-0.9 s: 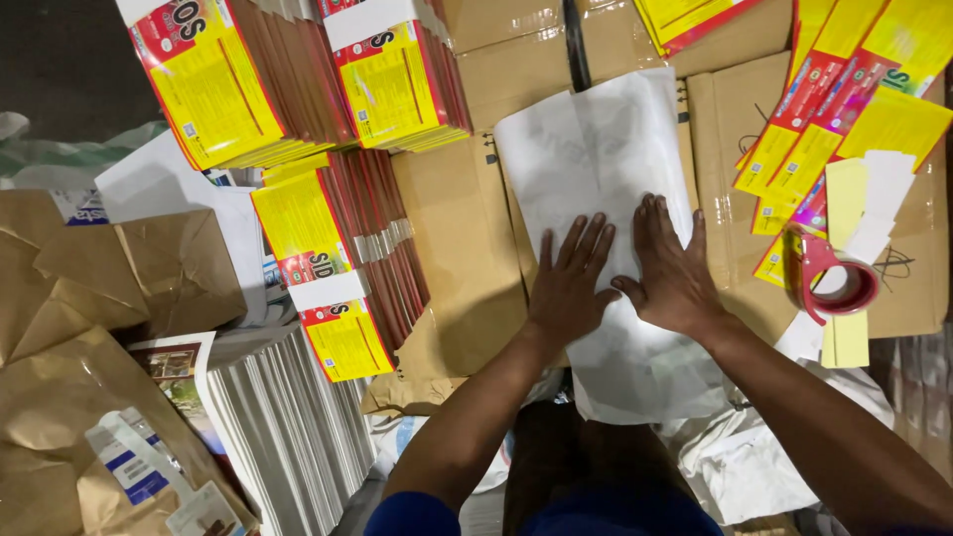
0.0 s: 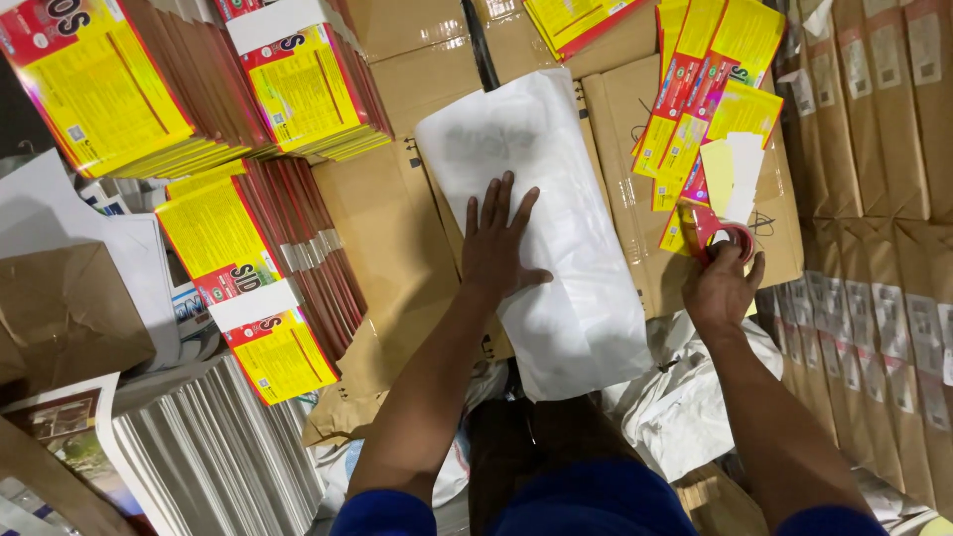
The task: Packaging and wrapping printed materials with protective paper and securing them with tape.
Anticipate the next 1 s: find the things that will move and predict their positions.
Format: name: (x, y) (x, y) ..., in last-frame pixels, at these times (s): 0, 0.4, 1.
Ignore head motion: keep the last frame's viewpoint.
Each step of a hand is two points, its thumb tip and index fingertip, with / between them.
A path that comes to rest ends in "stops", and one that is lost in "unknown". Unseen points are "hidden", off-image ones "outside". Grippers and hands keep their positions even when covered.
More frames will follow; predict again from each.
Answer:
red tape dispenser: (721, 238) (709, 244) (550, 231)
left hand: (550, 281)/(534, 187) (552, 282)/(517, 179) (556, 284)/(514, 177)
right hand: (697, 266)/(719, 250) (721, 266)/(729, 229) (554, 240)/(567, 202)

